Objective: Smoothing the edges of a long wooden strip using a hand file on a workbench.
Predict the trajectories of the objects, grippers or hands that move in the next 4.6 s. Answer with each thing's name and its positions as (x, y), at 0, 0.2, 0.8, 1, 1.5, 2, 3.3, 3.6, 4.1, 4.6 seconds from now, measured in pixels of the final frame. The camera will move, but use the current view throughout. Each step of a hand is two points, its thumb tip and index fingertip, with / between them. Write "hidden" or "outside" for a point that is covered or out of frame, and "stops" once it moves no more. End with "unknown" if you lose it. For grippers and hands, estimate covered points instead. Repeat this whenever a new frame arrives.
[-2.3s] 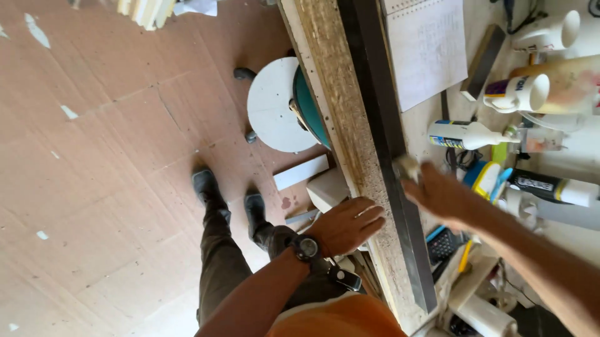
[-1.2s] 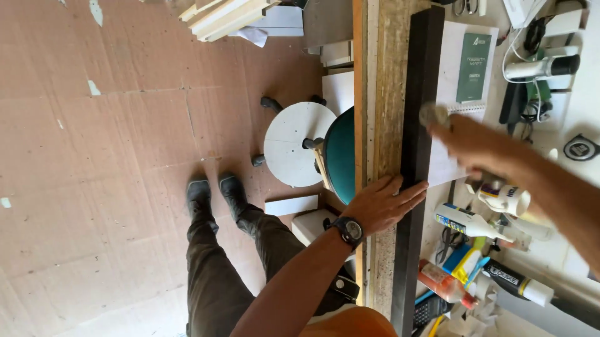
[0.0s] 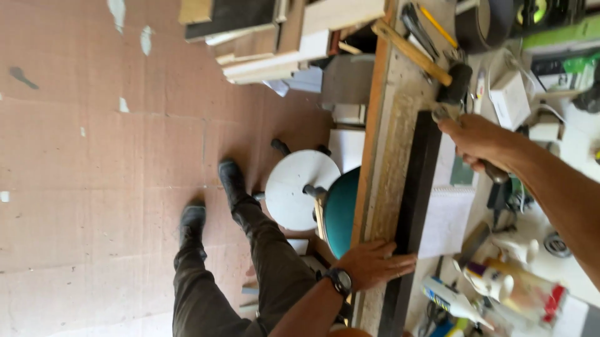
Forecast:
hand roller with white wheel: (455, 129) (456, 132) (453, 129) (452, 127) (449, 154) (437, 225) (415, 323) (413, 309) outside outside
left hand: (388, 269)/(412, 261) (387, 271)/(412, 263) (388, 267)/(411, 262) (385, 267)/(411, 262) (384, 268)/(409, 265) (390, 269)/(411, 271) (389, 223)/(430, 219) (388, 250)/(428, 247) (391, 286)/(422, 286) (403, 324)/(428, 328)
right hand: (441, 124)/(453, 140) (441, 125)/(449, 141) (435, 122)/(451, 136) (436, 126)/(442, 141) (432, 149)/(441, 174) (424, 217)/(432, 228) (399, 317)/(409, 319) (397, 315)/(408, 315) outside outside

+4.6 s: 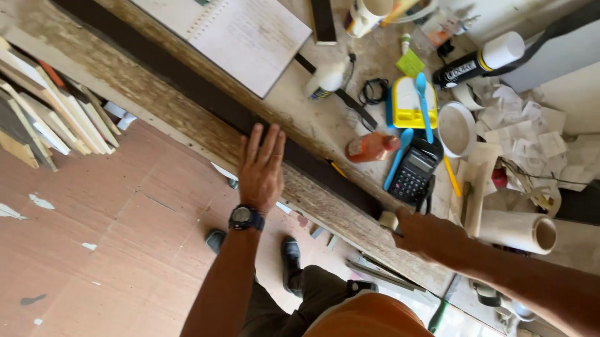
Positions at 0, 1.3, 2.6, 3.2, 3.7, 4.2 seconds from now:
long dark laminated wooden strip: (234, 114) (271, 163) (255, 195) (249, 178) stops
hand roller with white wheel: (397, 225) (447, 248) hidden hidden hidden (438, 250)
metal utility knife: outside outside outside outside outside (206, 49)
left hand: (276, 153)/(285, 131) (274, 188)/(295, 162) (259, 178)/(270, 169) outside outside (237, 101)/(233, 84)
right hand: (388, 239)/(400, 223) (456, 253)/(465, 253) unknown

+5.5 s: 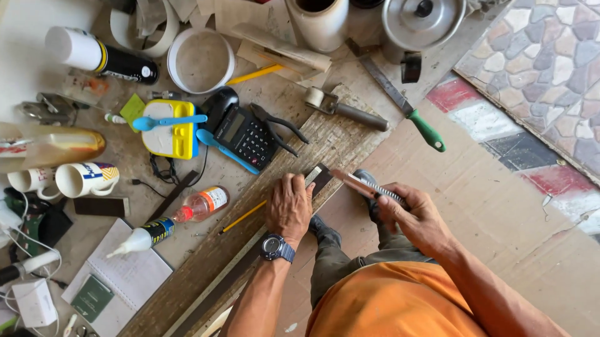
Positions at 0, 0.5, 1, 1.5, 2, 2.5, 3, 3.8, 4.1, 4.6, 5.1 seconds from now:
long dark laminated wooden strip: (234, 270) (239, 267) (240, 273) (238, 268) (234, 273) (225, 276) (232, 278) (225, 283) (232, 280) (236, 279) (220, 285)
metal utility knife: (368, 187) (338, 181) (334, 181) (335, 181) (335, 185) (352, 184) (340, 174) (335, 174) (335, 173) stops
left hand: (313, 183)/(300, 181) (313, 181)/(299, 181) (313, 179)/(298, 184) (313, 179)/(299, 187) (312, 180)/(298, 188) (307, 195)/(294, 199) (303, 205)/(290, 206) (306, 204)/(293, 200) (305, 203)/(293, 202) (298, 203)/(291, 202) (307, 203)/(293, 198)
right hand: (381, 200)/(371, 196) (347, 197)/(330, 174) (345, 198)/(326, 174) (349, 201)/(330, 176) (349, 205)/(329, 180) (361, 193)/(346, 175) (349, 174)/(331, 173) (346, 175)/(333, 175) (354, 167)/(324, 174) (365, 166)/(335, 168) (345, 172)/(332, 164)

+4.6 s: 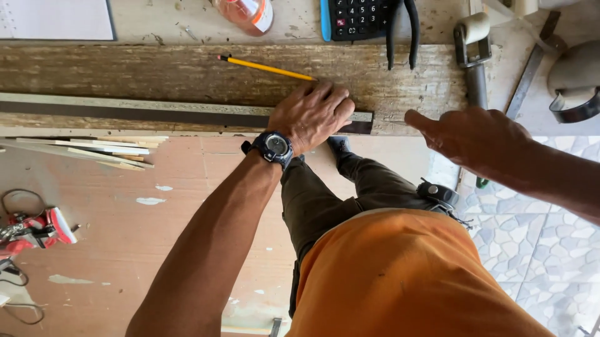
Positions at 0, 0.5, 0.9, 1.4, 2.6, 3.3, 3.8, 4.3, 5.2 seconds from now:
long dark laminated wooden strip: (169, 111) (143, 108) (158, 115) (140, 105) (254, 189) (305, 132) (303, 120) (251, 105) (222, 110)
metal utility knife: (420, 117) (427, 115) (434, 124) (438, 128) (431, 186) (424, 215) (398, 145) (387, 132) (319, 126)
left hand: (345, 109)/(343, 101) (352, 117)/(348, 100) (365, 119)/(345, 117) (386, 103)/(360, 124) (368, 172)/(331, 178) (389, 116)/(385, 99) (371, 108)/(391, 99) (360, 103)/(378, 95) (357, 97)/(372, 93)
right hand: (441, 140)/(412, 113) (437, 129)/(428, 109) (408, 145)/(407, 134) (393, 136)/(387, 140) (384, 189)/(382, 193) (423, 221)/(406, 214) (393, 150)/(376, 153) (380, 134)/(362, 139) (308, 126)/(293, 135)

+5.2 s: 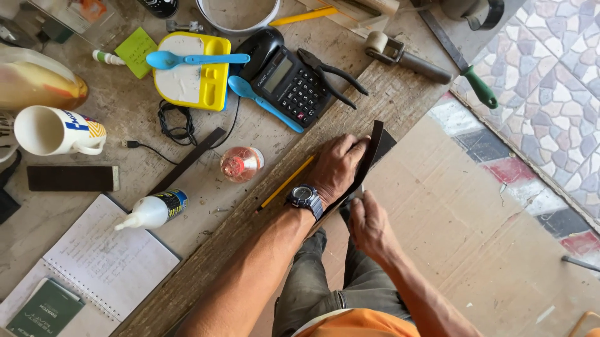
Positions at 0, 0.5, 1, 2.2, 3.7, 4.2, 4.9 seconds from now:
long dark laminated wooden strip: (291, 245) (290, 242) (301, 220) (273, 253) (271, 257) (267, 259) (256, 255)
metal utility knife: (361, 192) (362, 200) (399, 165) (320, 250) outside outside outside
left hand: (363, 151)/(369, 140) (299, 259)/(276, 216) (310, 240)/(301, 215) outside/(197, 321) outside outside outside
right hand: (354, 200)/(350, 215) (359, 207)/(364, 224) (400, 174)/(393, 189) (316, 261)/(316, 274) outside outside outside

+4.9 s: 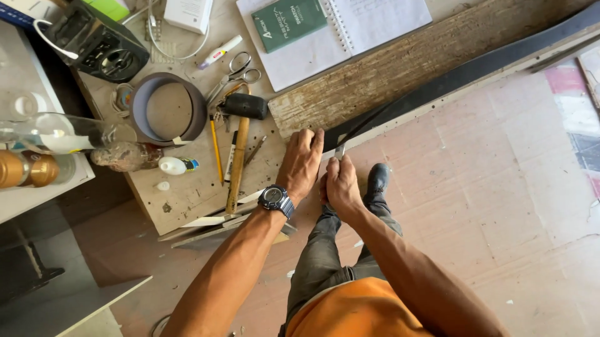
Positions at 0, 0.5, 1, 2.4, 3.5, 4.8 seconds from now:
long dark laminated wooden strip: (464, 77) (460, 81) (426, 101) (455, 89) (455, 89) (426, 109)
metal utility knife: (338, 153) (334, 187) hidden (432, 44) (446, 38) (446, 38)
thin dark edge-banding offcut: (478, 64) hidden hidden outside (261, 7) outside
left hand: (318, 157)/(321, 134) (364, 127)/(370, 123) (369, 131)/(373, 114) (437, 102)/(410, 106) outside (391, 160)/(363, 138)
right hand: (337, 159)/(329, 173) (338, 161)/(331, 174) (285, 202)/(287, 198) (460, 48)/(451, 40) outside (552, 66)/(558, 34)

